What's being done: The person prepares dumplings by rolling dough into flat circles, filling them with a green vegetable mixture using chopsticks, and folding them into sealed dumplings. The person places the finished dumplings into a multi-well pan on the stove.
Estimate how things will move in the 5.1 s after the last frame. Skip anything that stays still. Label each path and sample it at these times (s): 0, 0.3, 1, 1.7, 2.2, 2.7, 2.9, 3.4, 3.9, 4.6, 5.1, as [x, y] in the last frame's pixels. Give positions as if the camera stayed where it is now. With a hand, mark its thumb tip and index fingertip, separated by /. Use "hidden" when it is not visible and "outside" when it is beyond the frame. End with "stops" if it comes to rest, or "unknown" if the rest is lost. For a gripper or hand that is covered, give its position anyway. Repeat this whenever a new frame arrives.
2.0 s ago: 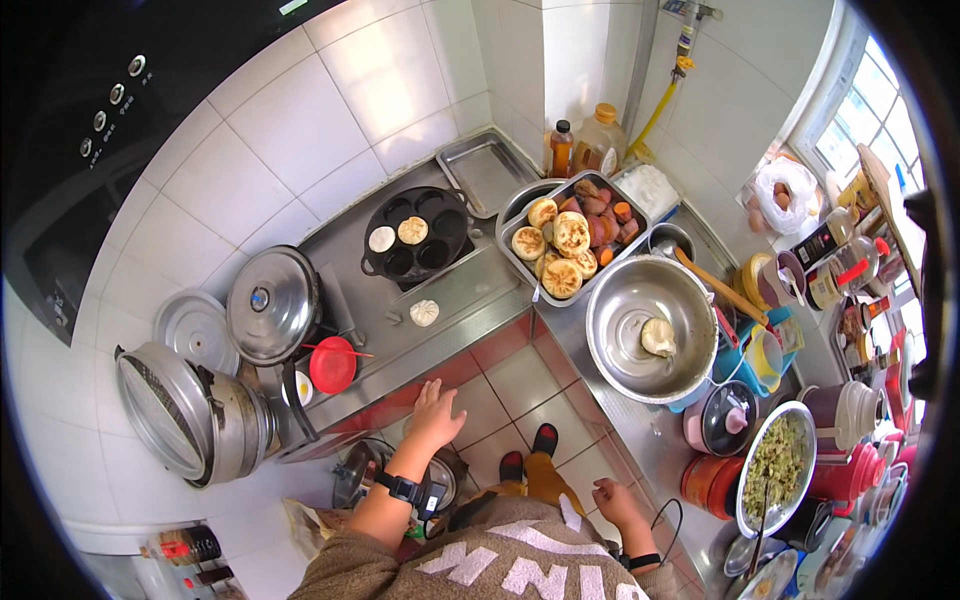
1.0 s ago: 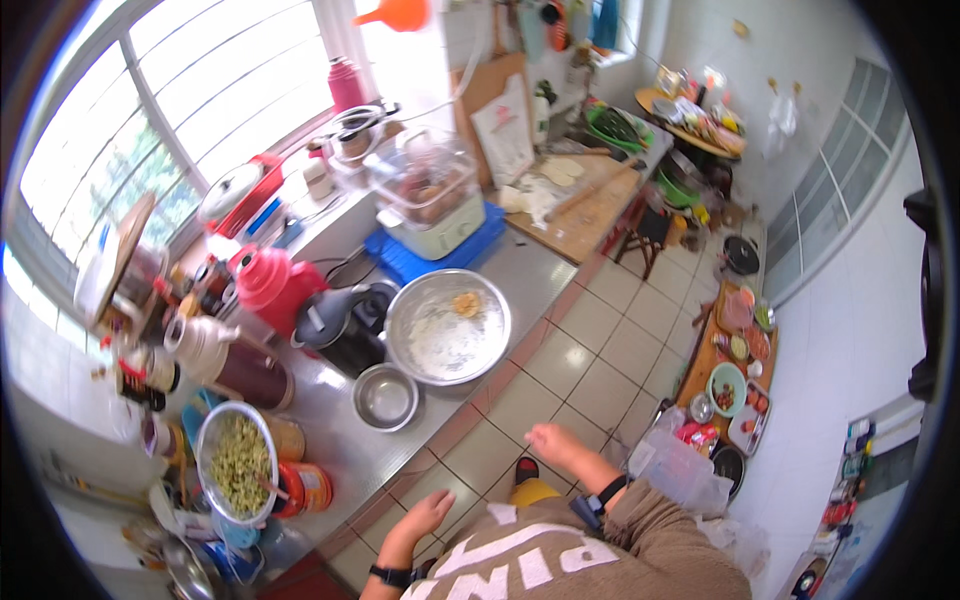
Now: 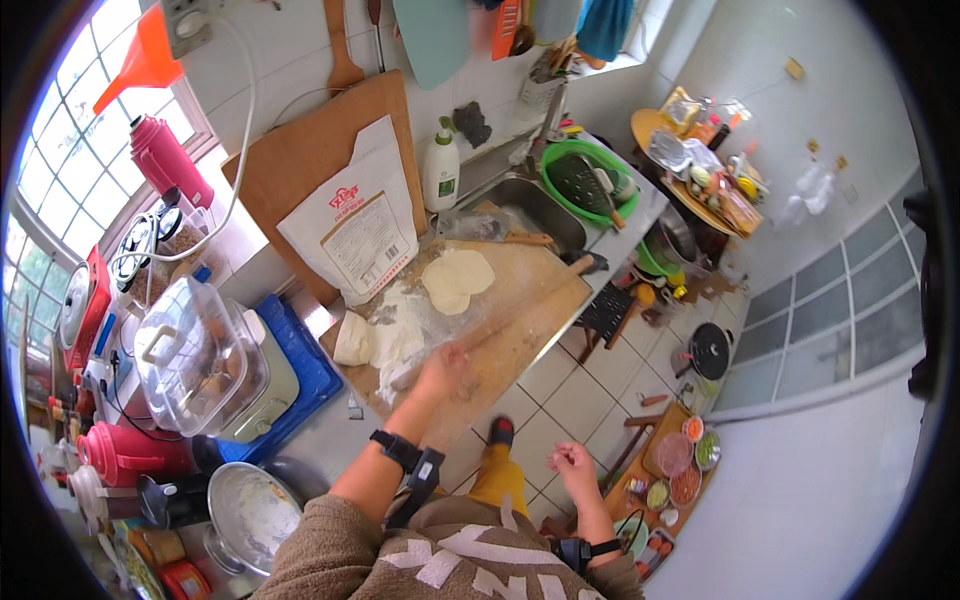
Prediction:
dough wrapper / dumpling: [466, 271] [466, 271] [466, 271] [474, 278] [407, 349] [334, 444] [277, 561] outside outside outside [283, 573]
metal bowl of green filling: [141, 577] [141, 577] [141, 577] [141, 577] [141, 577] [141, 577] [141, 577] [141, 577] [145, 577] [382, 456] [369, 458]
left hand: [463, 360]/[459, 352] [440, 284]/[428, 282] [441, 280]/[434, 280] [422, 296]/[440, 292] [397, 352]/[405, 337] [323, 446]/[335, 414] [282, 576]/[277, 539] outside outside outside [272, 585]/[275, 558]
right hand: [554, 455]/[554, 448] [518, 312]/[515, 310] [492, 293]/[488, 293] [472, 283]/[472, 283] [470, 301]/[468, 295] [429, 380]/[416, 371] [356, 482]/[344, 478] [170, 585]/[171, 568] [162, 569]/[159, 563] [457, 448]/[451, 432] [421, 454]/[418, 449]

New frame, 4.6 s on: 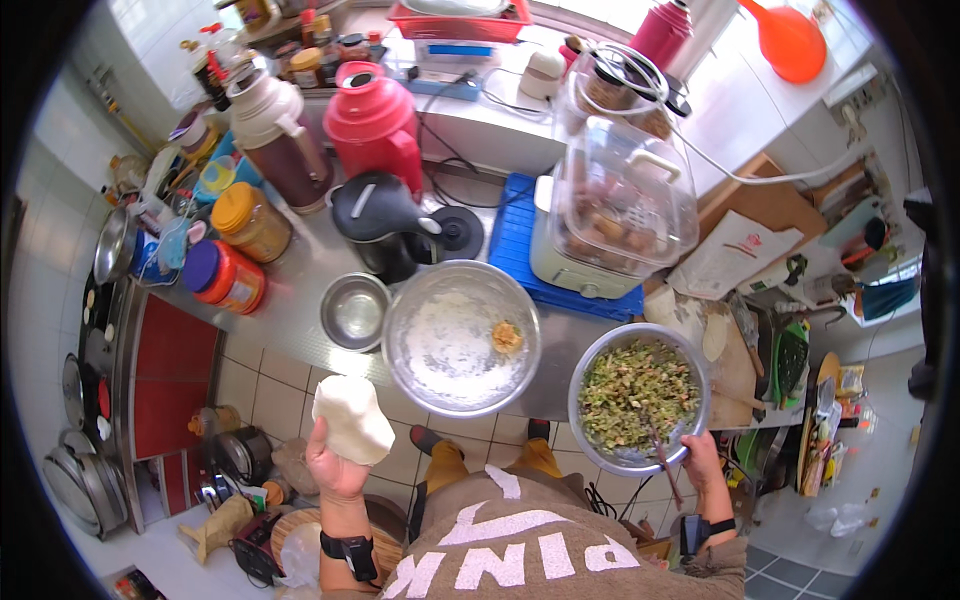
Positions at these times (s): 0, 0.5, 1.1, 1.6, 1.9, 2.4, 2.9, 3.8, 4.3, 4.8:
dough wrapper / dumpling: [353, 418] [489, 423] [534, 439] [547, 441] [547, 441] [560, 413] [581, 392] [545, 416] [583, 379] [553, 410]
metal bowl of green filling: [639, 397] [573, 380] [586, 366] stops
pair of brown chopsticks: [662, 457] [662, 457] [605, 423] [651, 417] [629, 409] [634, 404] [668, 412] [624, 391] [646, 409] [639, 401]
left hand: [317, 420]/[334, 387] [454, 415]/[476, 391] [513, 424]/[528, 416] [534, 430]/[546, 424] [532, 431]/[546, 425] [541, 401]/[557, 392] [559, 379]/[578, 370] [522, 403]/[541, 394] [558, 366]/[579, 355] [527, 394]/[548, 385]
right hand: [684, 437]/[683, 424] [606, 413]/[601, 408] [590, 434]/[598, 422] [671, 415]/[666, 417] [644, 406]/[636, 408] [653, 402]/[644, 403] [683, 412]/[678, 410] [642, 388]/[632, 391] [660, 413]/[658, 405] [655, 398]/[648, 402]

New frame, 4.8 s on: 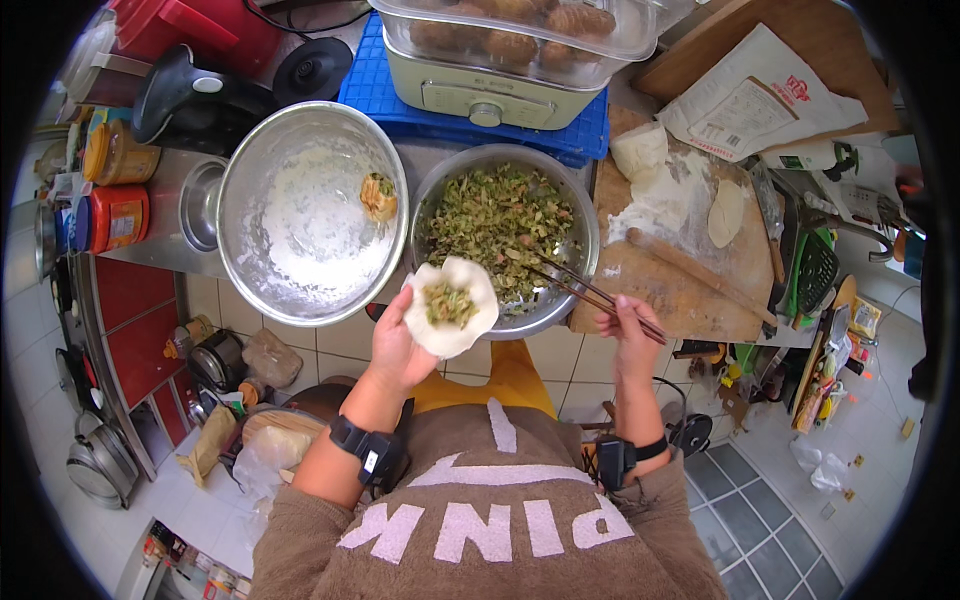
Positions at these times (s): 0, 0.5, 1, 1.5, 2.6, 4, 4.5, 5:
dough wrapper / dumpling: [450, 306] [435, 324] [493, 260] [486, 258] [458, 287] [478, 302] [490, 343] [477, 374]
pair of brown chopsticks: [597, 297] [562, 281] [584, 288] [597, 318] [595, 291] [582, 284] [593, 299] [593, 299]
left hand: [408, 284]/[445, 267] [396, 305]/[430, 288] [450, 235]/[493, 217] [446, 232]/[486, 215] [417, 261]/[455, 247] [425, 265]/[480, 250] [442, 295]/[508, 289] [434, 327]/[499, 323]
right hand: [622, 296]/[612, 300] [586, 274]/[570, 278] [631, 302]/[616, 295] [634, 347]/[631, 331] [633, 295]/[617, 294] [604, 299]/[596, 310] [534, 370]/[540, 336] [530, 395]/[537, 390]

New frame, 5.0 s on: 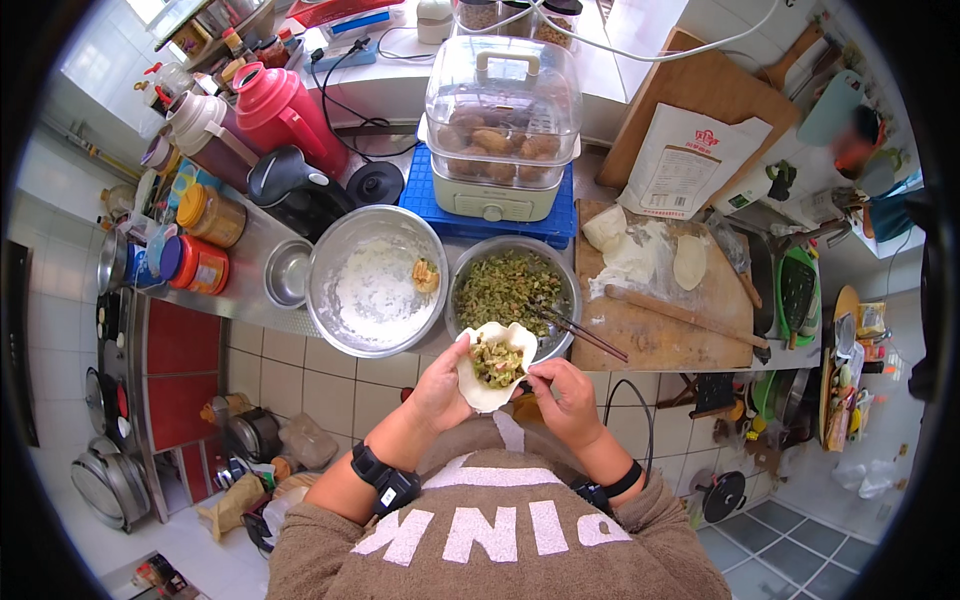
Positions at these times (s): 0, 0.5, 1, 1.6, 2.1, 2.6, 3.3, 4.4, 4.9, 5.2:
dough wrapper / dumpling: [495, 364] [494, 375] [489, 381] [498, 383] [503, 384] [502, 385] [522, 371] [522, 369] [527, 364] [523, 372]
left hand: [467, 331]/[508, 333] [495, 367]/[508, 353] [486, 363]/[511, 361] [504, 378]/[519, 370] [506, 384]/[520, 367] [496, 366]/[520, 368] [499, 369]/[522, 351] [513, 355]/[530, 350] stops
right hand: [532, 380]/[536, 371] [533, 375]/[533, 357] [525, 392]/[524, 379] [523, 407]/[525, 396] [526, 399]/[526, 386] [512, 418]/[513, 402] [538, 381]/[537, 379] [530, 376]/[532, 357] [530, 377]/[536, 371] [533, 378]/[533, 367]

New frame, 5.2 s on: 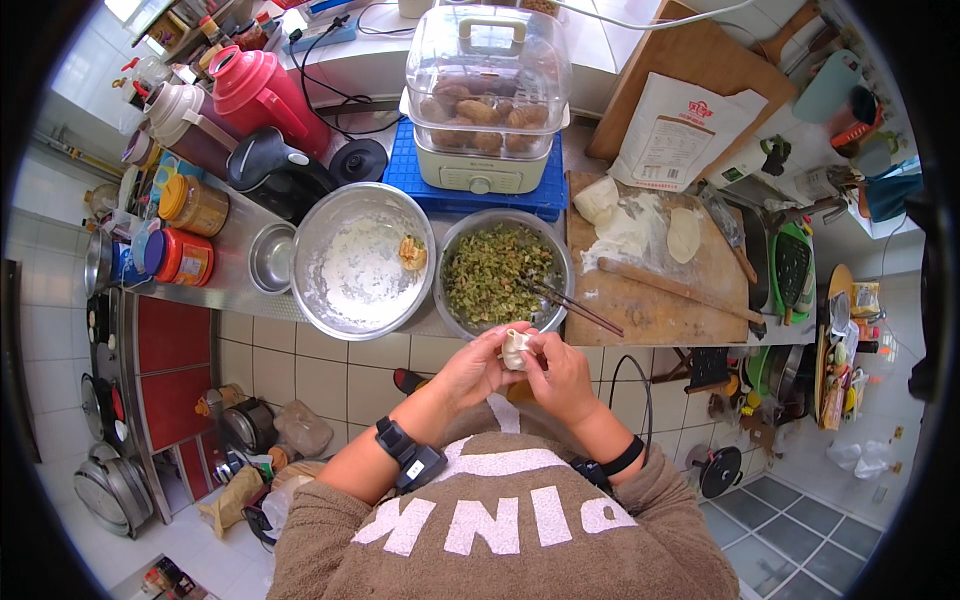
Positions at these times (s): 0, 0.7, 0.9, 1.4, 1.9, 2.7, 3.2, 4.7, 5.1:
dough wrapper / dumpling: [516, 349] [520, 336] [513, 339] [485, 347] [272, 390] [146, 358] [112, 355] [96, 320] [97, 322]
left hand: [509, 332]/[528, 323] [508, 338]/[506, 328] [505, 340]/[503, 323] [488, 352]/[488, 325] [273, 388]/[281, 366] [145, 355]/[150, 343] [113, 350]/[111, 343] [92, 373]/[96, 367] [94, 374]/[98, 367]
right hand: [527, 355]/[526, 344] [519, 351]/[532, 336] [516, 347]/[524, 340] [511, 350]/[506, 336] [427, 391]/[422, 377] [205, 368]/[207, 364] [108, 345]/[112, 344] [104, 331]/[97, 322] [104, 330]/[96, 320]

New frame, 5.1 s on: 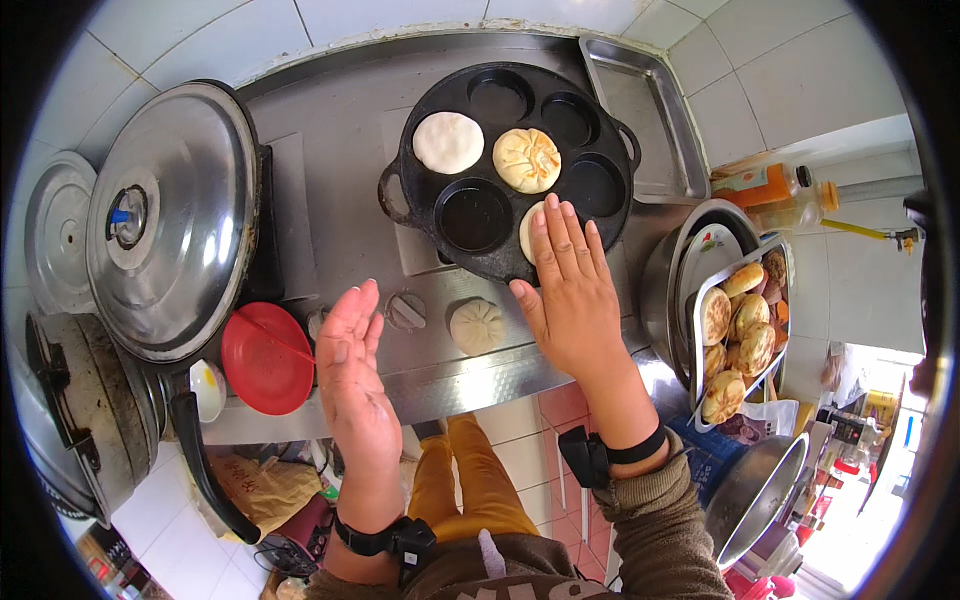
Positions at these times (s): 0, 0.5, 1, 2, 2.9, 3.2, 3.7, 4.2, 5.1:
pleated raw dumpling: [477, 325] [477, 325] [491, 359] [490, 356] [464, 214] [463, 217] [482, 208] [474, 214] [474, 214]
left hand: [333, 345]/[353, 286] [455, 368]/[435, 332] [464, 360]/[469, 333] [445, 349]/[445, 315] [324, 371]/[351, 335] [326, 368]/[355, 331] [318, 371]/[352, 334] [343, 413]/[372, 377] [491, 532]/[491, 514]
right hand: [516, 283]/[543, 213] [523, 346]/[533, 317] [522, 375]/[526, 349] [537, 342]/[490, 314] [445, 270]/[471, 194] [438, 268]/[464, 186] [420, 297]/[452, 202] [522, 279]/[575, 213] [514, 588]/[511, 580]

